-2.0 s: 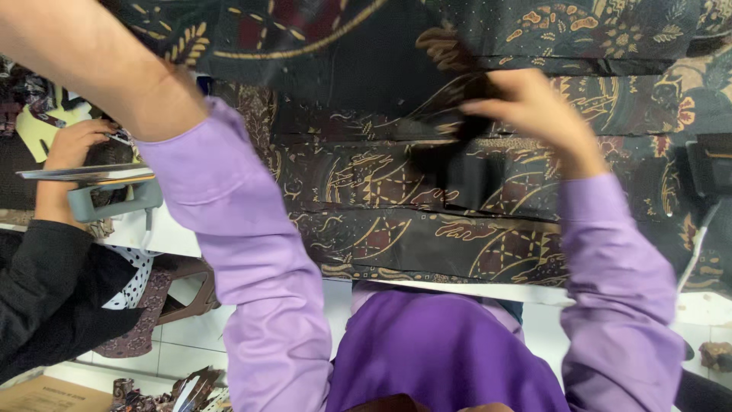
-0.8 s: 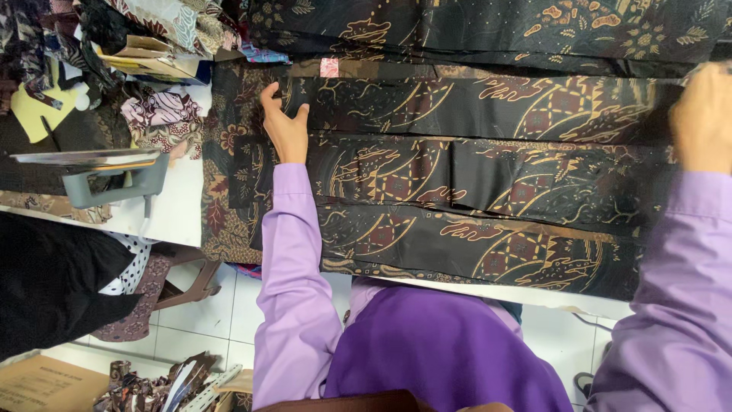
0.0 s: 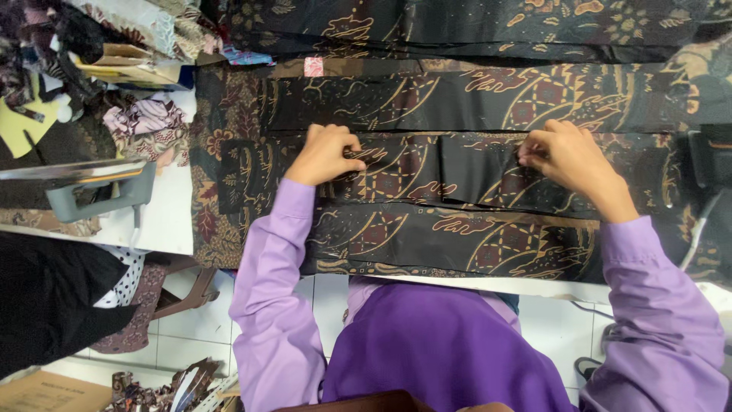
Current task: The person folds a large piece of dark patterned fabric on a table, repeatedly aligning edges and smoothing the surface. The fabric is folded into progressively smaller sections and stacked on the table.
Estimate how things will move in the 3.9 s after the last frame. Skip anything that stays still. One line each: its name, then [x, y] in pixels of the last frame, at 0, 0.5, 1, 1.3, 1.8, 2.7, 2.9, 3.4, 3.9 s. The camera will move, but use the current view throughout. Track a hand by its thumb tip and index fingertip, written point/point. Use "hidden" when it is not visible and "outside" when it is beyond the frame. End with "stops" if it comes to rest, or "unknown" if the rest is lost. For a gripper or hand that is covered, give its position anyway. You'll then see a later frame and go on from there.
dark batik fabric strip: [457, 169] [458, 174] [444, 157] [443, 157] [432, 156] [426, 151] [437, 147] [437, 140] [432, 115]
left hand: [362, 168]/[355, 154] [366, 162]/[367, 151] [320, 137]/[319, 132] [307, 142]/[300, 133] [284, 151]/[274, 132] [245, 148]/[238, 139] [243, 142]/[238, 133] [241, 130]/[233, 121] [250, 110]/[242, 105]
right hand: [522, 162]/[526, 148] [454, 164]/[449, 126] [467, 165]/[467, 143] [526, 159]/[531, 152] [590, 157]/[597, 141] [649, 165]/[663, 170] [658, 160]/[672, 167] [658, 151]/[673, 147] [679, 126]/[689, 123]

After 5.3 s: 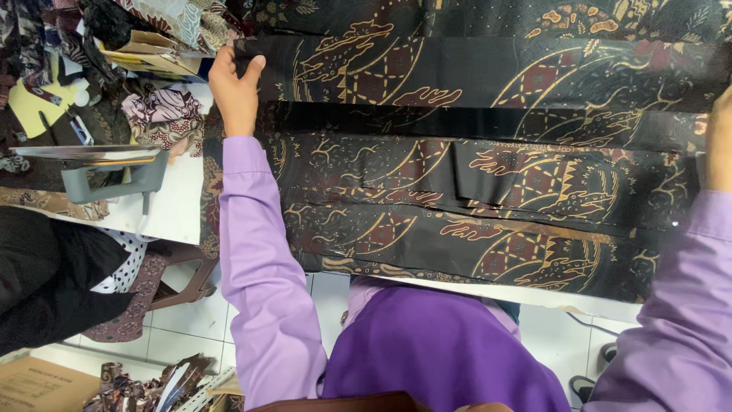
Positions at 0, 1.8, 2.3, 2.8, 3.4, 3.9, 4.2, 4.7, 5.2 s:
dark batik fabric strip: [469, 71] [539, 59] [516, 46] [485, 46] [465, 106] stops
left hand: [262, 60]/[249, 56] outside outside [262, 4]/outside [298, 90]/[289, 86] [299, 99]/[276, 91] [300, 100]/[273, 89] [391, 157]/[386, 137] [492, 241]/[497, 215]
right hand: [707, 88]/[717, 74] [442, 124]/[439, 106] [589, 72]/[598, 73] [667, 95]/[675, 84] [668, 105]/[676, 96] [677, 104]/[681, 98] [680, 103]/[689, 97] [643, 146]/[645, 131] [509, 213]/[515, 183]

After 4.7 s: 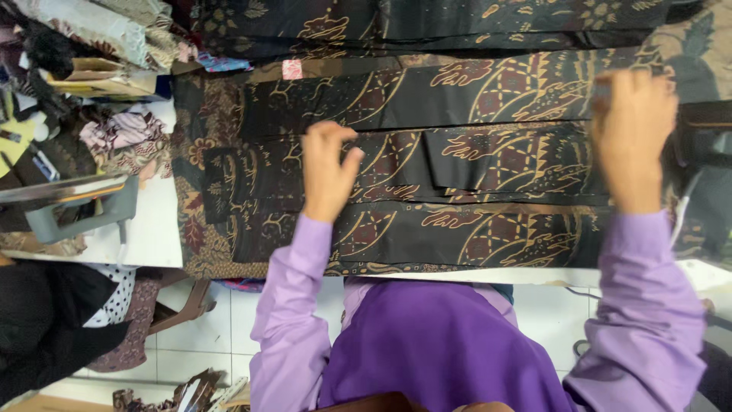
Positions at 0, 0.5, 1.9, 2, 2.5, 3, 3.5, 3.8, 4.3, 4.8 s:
dark batik fabric strip: [438, 161] [438, 161] [426, 167] [427, 172] [424, 209] [442, 243] [452, 239] [461, 152] [454, 98] [443, 77]
left hand: [358, 155]/[350, 136] [469, 226]/[471, 199] [449, 185]/[446, 202] [444, 188]/[448, 199] [449, 229]/[444, 200] [475, 268]/[469, 247] [396, 264]/[412, 255] [287, 213]/[294, 194] [257, 157]/[250, 146] [242, 104]/[229, 81]
right hand: [604, 112]/[604, 97] [482, 196]/[484, 166] [468, 207]/[473, 204] [455, 223]/[461, 218] [480, 175]/[462, 176] [428, 211]/[414, 201] [655, 107]/[647, 117] [660, 104]/[660, 88] [635, 46]/[626, 33] [631, 48]/[638, 35]

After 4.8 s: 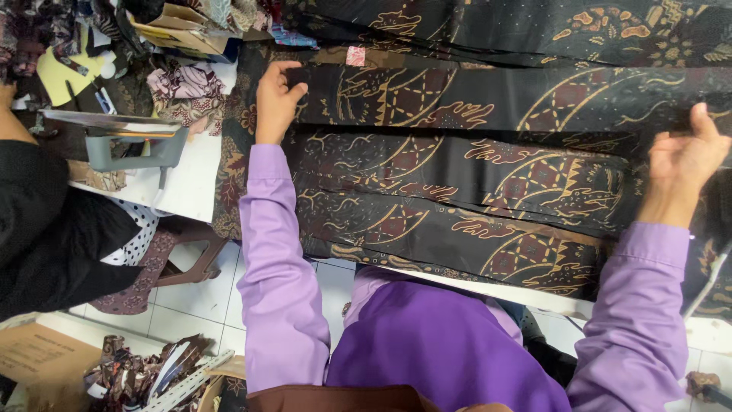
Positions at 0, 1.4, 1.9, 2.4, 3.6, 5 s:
dark batik fabric strip: [503, 100] [491, 75] [489, 77] [477, 83] [486, 84] [492, 108]
left hand: [305, 89]/[297, 65] [270, 60]/[251, 45] [268, 62]/[255, 47] [265, 67]/[251, 52] [274, 60]/[262, 48] [306, 76]/[299, 63]
right hand: [699, 106]/[709, 95] [711, 90]/[728, 84] [709, 94]/[719, 89] [693, 102]/[705, 92] [694, 105]/[713, 104] [663, 136]/[728, 138]

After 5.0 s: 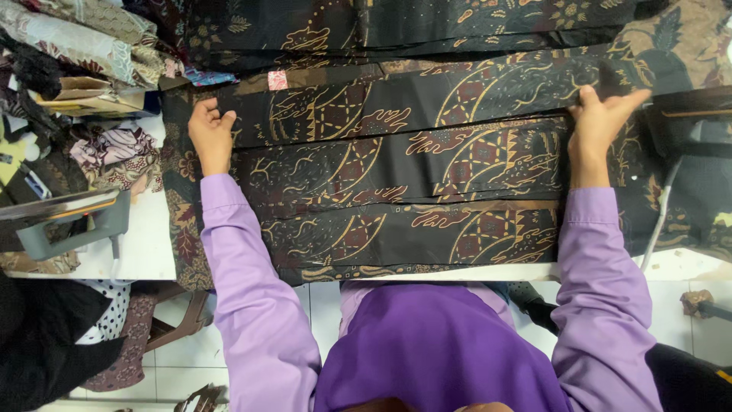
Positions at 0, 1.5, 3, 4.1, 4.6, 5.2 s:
dark batik fabric strip: [421, 103] [421, 83] [420, 77] [424, 73] [476, 52] [400, 95]
left hand: [233, 113]/[222, 102] [210, 93]/[195, 80] [210, 96]/[195, 84] [206, 86]/[189, 76] [367, 104]/[336, 18] [432, 58]/[425, 30]
right hand: [584, 92]/[641, 81] [608, 75]/[647, 33] [613, 67]/[660, 18] [618, 69]/[669, 24] [543, 27]/outside [376, 166]/[382, 103]

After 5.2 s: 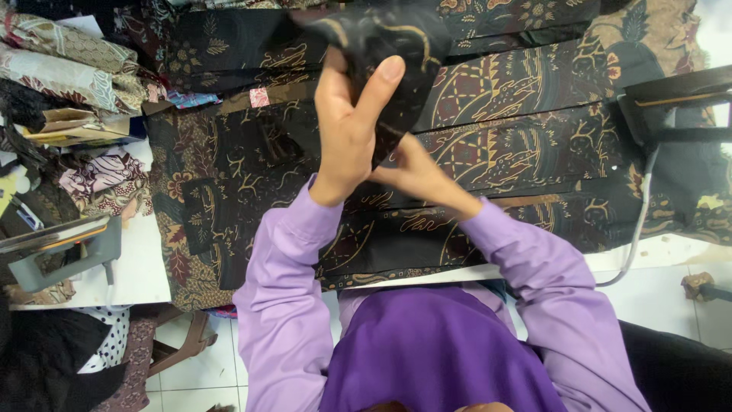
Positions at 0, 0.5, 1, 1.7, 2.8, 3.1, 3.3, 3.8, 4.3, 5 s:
dark batik fabric strip: [432, 101] [432, 101] [432, 101] [432, 101] [432, 101] [432, 101] [376, 107] [383, 92] [390, 145] [390, 166]
dark batik fabric strip: [372, 103] [410, 115] [368, 106] [356, 90] [381, 175] [379, 175] [373, 173] [380, 179] [380, 179] hidden
left hand: [391, 67]/[383, 41] [159, 99]/[128, 79] [239, 122]/[228, 132] [239, 133]/[233, 151] [263, 196]/[245, 189] [255, 198]/[230, 193] [239, 199]/[176, 218] [307, 146]/[299, 119] [266, 193]/[271, 172] [275, 213]/[275, 195]
right hand: [356, 174]/[357, 113] [499, 130]/[481, 104] [530, 99]/[541, 79] [567, 31]/[570, 18] [462, 134]/[464, 104] [448, 126]/[445, 110] [449, 120]/[449, 114] [464, 82]/[466, 77] [536, 149]/[531, 135] [532, 177]/[529, 162]

